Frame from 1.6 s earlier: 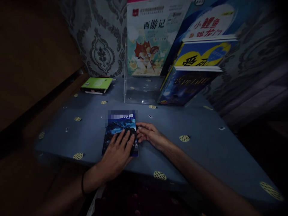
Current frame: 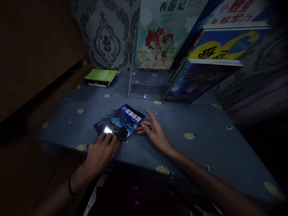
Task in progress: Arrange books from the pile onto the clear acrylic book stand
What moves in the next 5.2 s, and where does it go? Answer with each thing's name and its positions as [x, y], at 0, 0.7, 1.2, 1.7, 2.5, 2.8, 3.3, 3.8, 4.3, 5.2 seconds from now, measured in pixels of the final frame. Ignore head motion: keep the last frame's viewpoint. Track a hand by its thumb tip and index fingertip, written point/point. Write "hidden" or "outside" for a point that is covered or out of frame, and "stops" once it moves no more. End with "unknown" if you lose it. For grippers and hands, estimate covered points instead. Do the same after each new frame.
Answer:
dark blue book with white title: [120, 124] [120, 124] [122, 126] [128, 128] [116, 132] [120, 130] [121, 130] [119, 130] [114, 131] [112, 127]
left hand: [117, 141]/[113, 144] [115, 135]/[113, 140] [115, 121]/[112, 115] [120, 117]/[117, 114] [139, 131]/[134, 128] [139, 127]/[136, 128] [140, 127]/[137, 129] [140, 130]/[137, 127] [112, 162]/[119, 139] [116, 151]/[119, 143]
right hand: [140, 124]/[142, 110] [137, 128]/[132, 121] [133, 123]/[132, 121] [140, 114]/[138, 115] [148, 112]/[142, 110] [149, 113]/[142, 111] [152, 112]/[144, 110] [145, 122]/[138, 121] [143, 128]/[135, 130] [132, 118]/[124, 116]

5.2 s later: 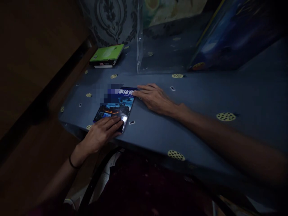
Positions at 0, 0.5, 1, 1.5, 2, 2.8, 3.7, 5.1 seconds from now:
dark blue book with white title: [117, 107] [116, 108] [115, 108] [114, 110] [105, 79] [125, 113] [128, 116] [126, 115]
left hand: [121, 132]/[124, 124] [116, 125]/[122, 122] [114, 130]/[119, 128] [106, 103]/[103, 99] [92, 70]/[93, 77] [120, 131]/[126, 126] [122, 117]/[122, 102] [122, 116]/[115, 102]
right hand: [140, 97]/[130, 96] [130, 106]/[120, 103] [121, 130]/[113, 128] [122, 133]/[117, 132] [123, 133]/[115, 129] [125, 124]/[116, 119] [122, 113]/[118, 102] [131, 117]/[133, 98]

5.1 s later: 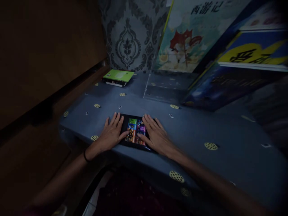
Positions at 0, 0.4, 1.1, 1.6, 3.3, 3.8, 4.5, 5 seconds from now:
dark blue book with white title: [132, 131] [133, 131] [135, 135] [135, 150] [143, 112] [151, 89] [199, 26] [186, 42]
left hand: [129, 131]/[123, 117] [127, 131]/[123, 116] [143, 166]/[142, 138] [130, 164]/[141, 155] unknown
right hand: [138, 134]/[141, 117] [141, 146]/[145, 120] [142, 152]/[146, 126] [158, 179]/[150, 152] [152, 120]/[156, 126] [164, 99]/[164, 99] [205, 50]/[208, 53] [199, 59]/[197, 59]

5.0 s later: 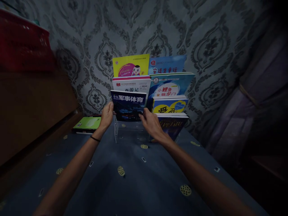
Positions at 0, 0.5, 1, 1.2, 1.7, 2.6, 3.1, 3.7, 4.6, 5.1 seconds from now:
dark blue book with white title: [128, 106] [128, 113] stops
green book with illustrated cover: [87, 123] [87, 123] [87, 123] [87, 123] [87, 123] [87, 123] [87, 123] [87, 123] [87, 127] [84, 151]
left hand: [114, 102]/[115, 110] [115, 109]/[115, 108] [116, 109]/[116, 111] [116, 109]/[116, 112] [116, 108]/[116, 112] [115, 108]/[116, 111] [115, 106]/[116, 111] [116, 107]/[115, 111] [93, 135]/[91, 132] [88, 163]/[91, 164]
right hand: [140, 114]/[140, 115] [139, 117]/[138, 116] [138, 119]/[139, 111] [138, 119]/[139, 112] [138, 119]/[141, 111] [139, 120]/[140, 111] [137, 120]/[141, 111] [137, 120]/[142, 109] [131, 165]/[125, 161] [131, 167]/[124, 166]

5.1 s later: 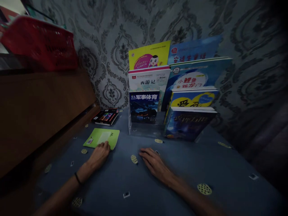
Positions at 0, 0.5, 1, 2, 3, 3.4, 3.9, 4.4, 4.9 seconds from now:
green book with illustrated cover: [102, 139] [115, 164] [116, 165] [116, 163] [115, 164] stops
left hand: [105, 148]/[107, 149] [128, 191]/[130, 180] [107, 153]/[109, 148] [125, 158]/[135, 152] [102, 153]/[108, 148] [97, 149]/[104, 143] [97, 151]/[102, 144] [100, 151]/[104, 146] [122, 159]/[125, 153]
right hand: [144, 157]/[137, 155] [135, 169]/[129, 165] [133, 170]/[128, 164] [139, 156]/[137, 142] [136, 160]/[132, 155] [103, 169]/[97, 165] [92, 188]/[86, 180] [124, 171]/[118, 158] [133, 156]/[128, 146]

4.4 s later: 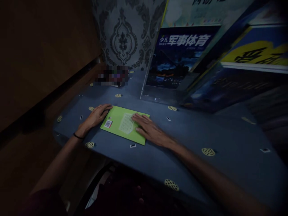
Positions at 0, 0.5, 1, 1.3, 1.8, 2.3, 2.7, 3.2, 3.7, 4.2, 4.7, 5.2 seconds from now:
green book with illustrated cover: [126, 124] [126, 124] [126, 123] [126, 124] [129, 113] [141, 128] [141, 130] [142, 130] [142, 129] [141, 129] [144, 128] [140, 129]
left hand: [109, 110]/[113, 106] [132, 119]/[136, 115] [136, 146]/[144, 140] [128, 139]/[140, 132] [129, 110]/[128, 114] [131, 105]/[125, 110] [129, 115]/[129, 115] [128, 118]/[132, 115] [130, 118]/[132, 114] [151, 120]/[156, 115] [148, 154]/[163, 154] [128, 108]/[134, 105]
right hand: [135, 129]/[129, 118] [147, 118]/[141, 109] [146, 121]/[140, 110] [146, 121]/[141, 109] [150, 121]/[150, 103] [158, 110]/[154, 104] [143, 116]/[140, 107] [125, 117]/[125, 103] [162, 112]/[155, 103] [162, 112]/[156, 104] [161, 114]/[153, 108] [149, 117]/[143, 110]

